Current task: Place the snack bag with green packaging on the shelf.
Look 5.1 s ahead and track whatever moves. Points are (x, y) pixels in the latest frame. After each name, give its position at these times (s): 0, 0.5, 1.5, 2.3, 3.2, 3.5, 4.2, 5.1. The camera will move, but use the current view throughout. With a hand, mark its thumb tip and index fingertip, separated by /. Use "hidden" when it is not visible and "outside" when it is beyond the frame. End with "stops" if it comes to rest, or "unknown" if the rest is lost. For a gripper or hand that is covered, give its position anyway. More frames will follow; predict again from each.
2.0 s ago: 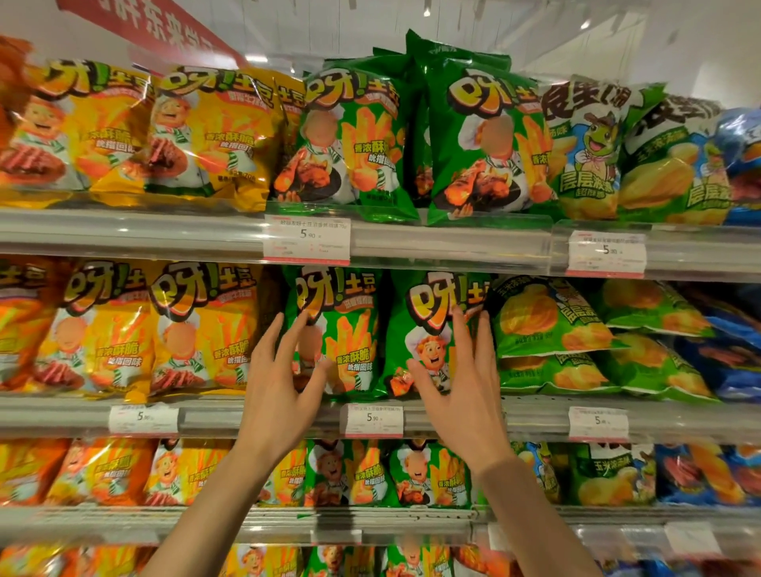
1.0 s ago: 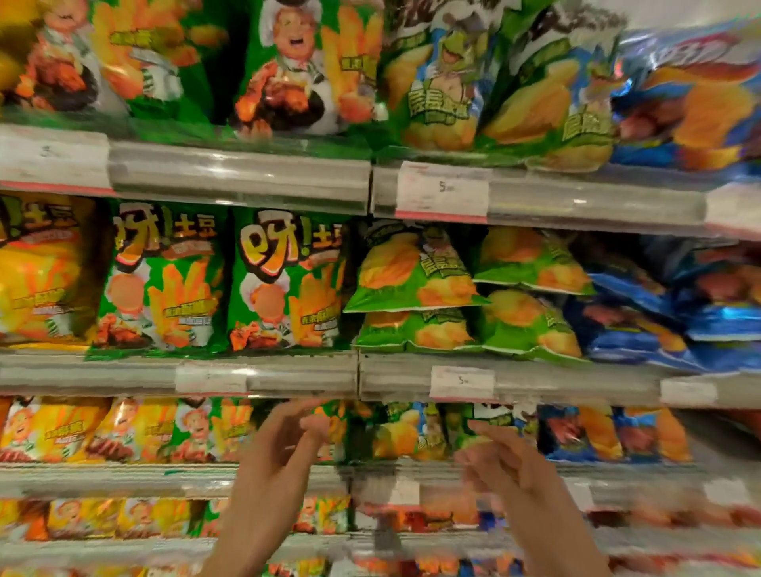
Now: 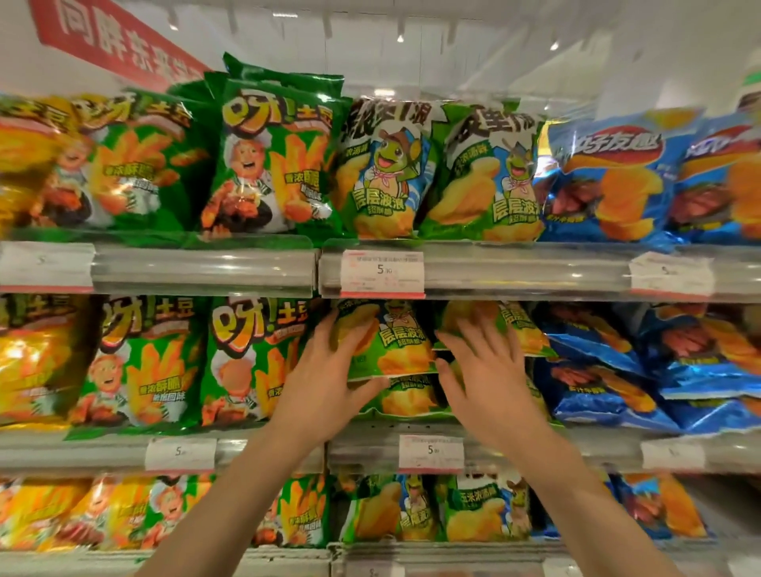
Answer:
green frog chip bag: (383, 341) (384, 339) (358, 413) (269, 410) (275, 409) (276, 409) (284, 411) (280, 418)
green frog chip bag: (398, 397) (398, 397) hidden (393, 377) (380, 358) (382, 338) stops
left hand: (390, 378)/(372, 316) (374, 367)/(361, 323) (344, 369)/(321, 334) (247, 376)/(214, 332) (254, 377)/(224, 333) (259, 378)/(231, 331) (266, 381)/(239, 334) (263, 391)/(236, 342)
right hand: (441, 361)/(440, 340) (453, 347)/(454, 330) (395, 425)/(423, 364) (365, 350)/(388, 340) (372, 338)/(402, 303) (375, 322)/(408, 299) (387, 344)/(410, 292) (371, 363)/(385, 329)

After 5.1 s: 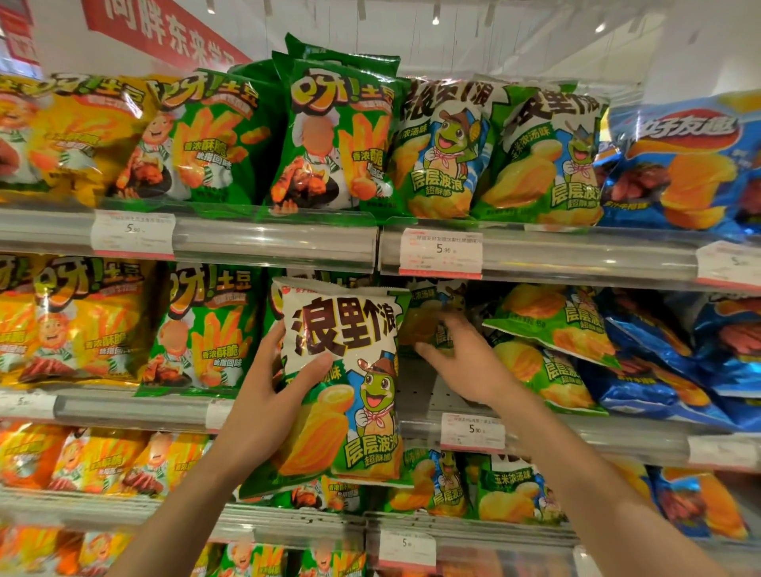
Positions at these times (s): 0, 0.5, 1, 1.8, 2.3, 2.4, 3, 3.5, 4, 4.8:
green frog chip bag: (337, 387) (420, 363) (421, 331) (409, 334) (419, 336) stops
green frog chip bag: (551, 321) (551, 321) (551, 321) (551, 321) (551, 321) (551, 321) (551, 321) (546, 316) (553, 339) (447, 358)
green frog chip bag: (545, 377) (545, 377) (545, 377) (545, 377) (545, 377) (545, 377) (545, 377) (545, 377) (545, 377) (522, 359)
left hand: (327, 358)/(297, 313) (407, 333)/(371, 292) (341, 368)/(334, 322) (331, 360)/(326, 321) (390, 404)/(384, 370) (414, 408)/(407, 375) (520, 345)/(498, 314) (526, 314)/(502, 297) (534, 306)/(496, 291) (443, 340)/(396, 289)
right hand: (417, 342)/(430, 311) (438, 361)/(468, 329) (431, 318)/(476, 297) (411, 354)/(438, 310) (528, 447)/(533, 420) (561, 448)/(562, 420) (667, 374)/(655, 360) (590, 320)/(595, 308) (600, 321)/(608, 299) (507, 318)/(537, 306)

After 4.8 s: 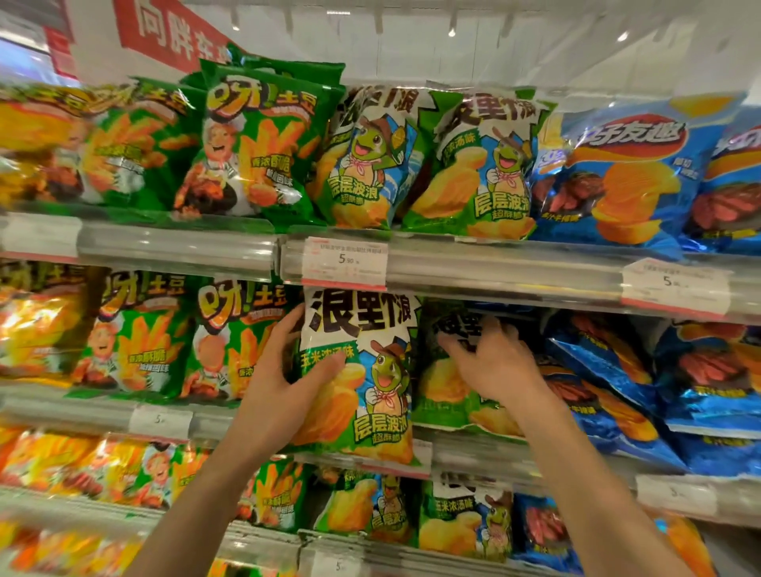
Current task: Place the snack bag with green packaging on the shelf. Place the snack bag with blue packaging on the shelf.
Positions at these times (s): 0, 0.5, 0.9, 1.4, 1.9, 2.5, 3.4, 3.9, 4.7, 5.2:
green frog chip bag: (354, 375) (352, 376) (355, 379) (353, 376) (373, 380) (449, 358) stops
green frog chip bag: (464, 378) (453, 358) (454, 341) (455, 335) (464, 337) hidden hidden hidden hidden hidden
left hand: (342, 355)/(306, 300) (334, 352)/(302, 300) (336, 355)/(307, 302) (334, 354)/(303, 304) (356, 367)/(324, 312) (373, 348)/(359, 311) (365, 377)/(348, 338) (344, 442)/(344, 410) (561, 464)/(552, 439) (579, 370)/(554, 338)
right hand: (439, 334)/(482, 322) (437, 335)/(482, 305) (437, 319)/(484, 290) (440, 334)/(496, 302) (453, 340)/(471, 321) (462, 326)/(490, 299) (422, 376)/(496, 319) (468, 514)/(480, 477) (717, 545)/(703, 509) (694, 396)/(687, 379)

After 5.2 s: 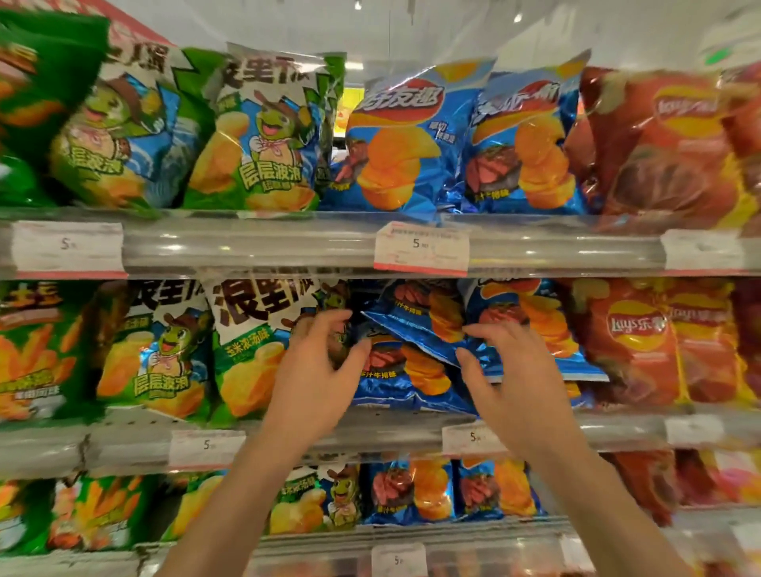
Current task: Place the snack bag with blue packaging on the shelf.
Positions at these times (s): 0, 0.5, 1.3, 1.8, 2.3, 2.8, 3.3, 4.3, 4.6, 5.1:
blue chip bag: (422, 315) (427, 318) (398, 337) (365, 377) (297, 380) (288, 376) (294, 375) (293, 378) (353, 372) (397, 341)
blue chip bag: (407, 375) (407, 375) (407, 375) (408, 372) (410, 370) (391, 345) (392, 325) (404, 320) (425, 304) hidden
left hand: (367, 338)/(353, 308) (407, 303)/(384, 289) (365, 342)/(342, 323) (334, 353)/(302, 303) (268, 363)/(233, 304) (260, 355)/(223, 300) (264, 354)/(230, 298) (268, 363)/(232, 304) (331, 356)/(295, 300) (374, 384)/(360, 330)
right hand: (461, 348)/(464, 334) (468, 346)/(475, 332) (439, 314)/(454, 291) (399, 359)/(422, 315) (387, 340)/(425, 336) (396, 339)/(417, 300) (404, 322)/(420, 283) (385, 318)/(410, 291) (380, 331)/(398, 299) (416, 329)/(454, 282)

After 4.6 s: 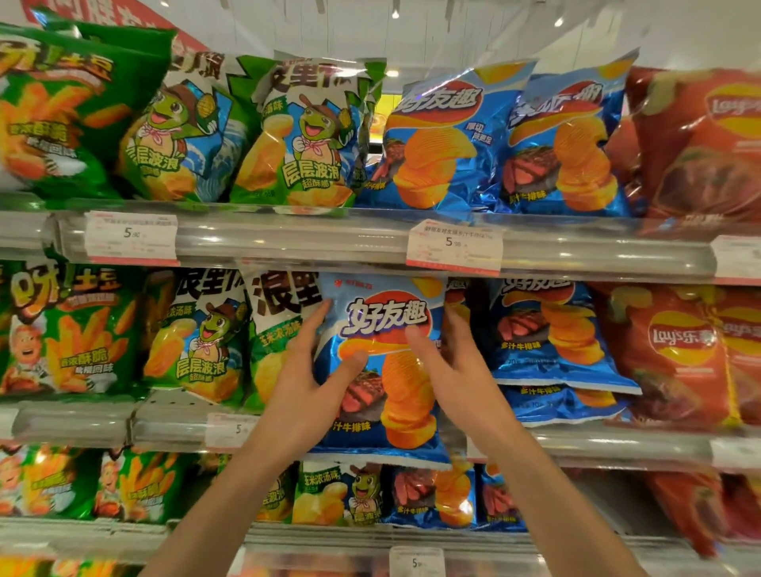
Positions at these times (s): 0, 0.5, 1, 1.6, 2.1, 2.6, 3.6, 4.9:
blue chip bag: (383, 366) (427, 340) (420, 342) (432, 344) stops
blue chip bag: (553, 337) (553, 337) (553, 337) (553, 337) (553, 337) (572, 336) (473, 354) (460, 356)
blue chip bag: (562, 403) (562, 403) (562, 403) (562, 403) (562, 403) (562, 403) (563, 367) (522, 332)
left hand: (362, 349)/(330, 294) (402, 381)/(391, 327) (396, 387)/(390, 343) (407, 404)/(406, 381) (526, 379)/(508, 346) (540, 366)/(523, 342) (453, 340)/(414, 303) (446, 350)/(403, 310)
right hand: (411, 327)/(430, 298) (446, 329)/(487, 284) (428, 363)/(438, 323) (537, 427)/(530, 402) (660, 406)/(648, 392) (607, 336)/(606, 322) (565, 348)/(566, 326) (508, 342)/(543, 293)

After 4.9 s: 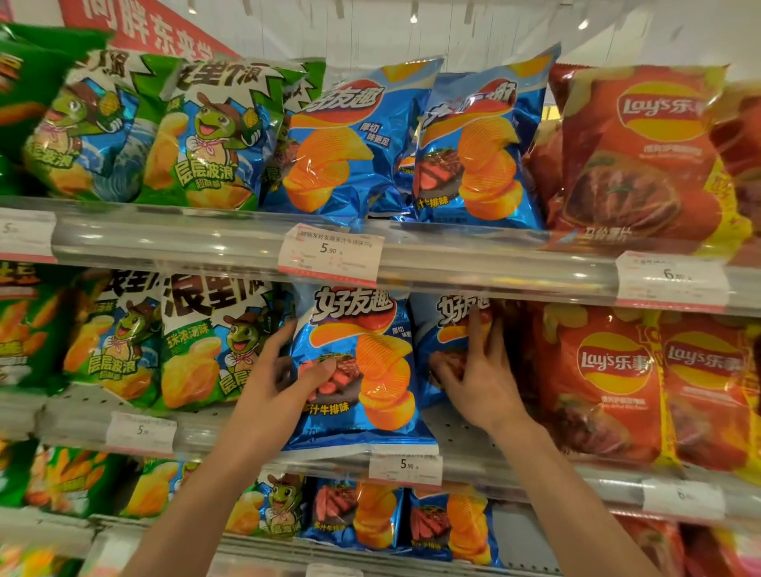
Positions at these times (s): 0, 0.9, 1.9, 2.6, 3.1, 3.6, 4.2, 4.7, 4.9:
blue chip bag: (354, 369) (451, 377) (439, 364) (433, 368) (440, 369) (452, 368) (457, 370) (464, 371) (465, 369)
left hand: (328, 361)/(305, 317) (388, 372)/(370, 337) (360, 378)/(348, 342) (331, 385)/(328, 355) (401, 372)/(391, 326) (430, 322)/(407, 284) (433, 317)/(406, 283) (443, 324)/(418, 296) (443, 317)/(426, 284)
right hand: (434, 356)/(477, 305) (472, 361)/(477, 344) (429, 375)/(469, 320) (421, 384)/(468, 331) (485, 380)/(491, 367) (482, 338)/(496, 316) (479, 326)/(486, 315) (495, 331)/(496, 338) (486, 331)/(524, 296)

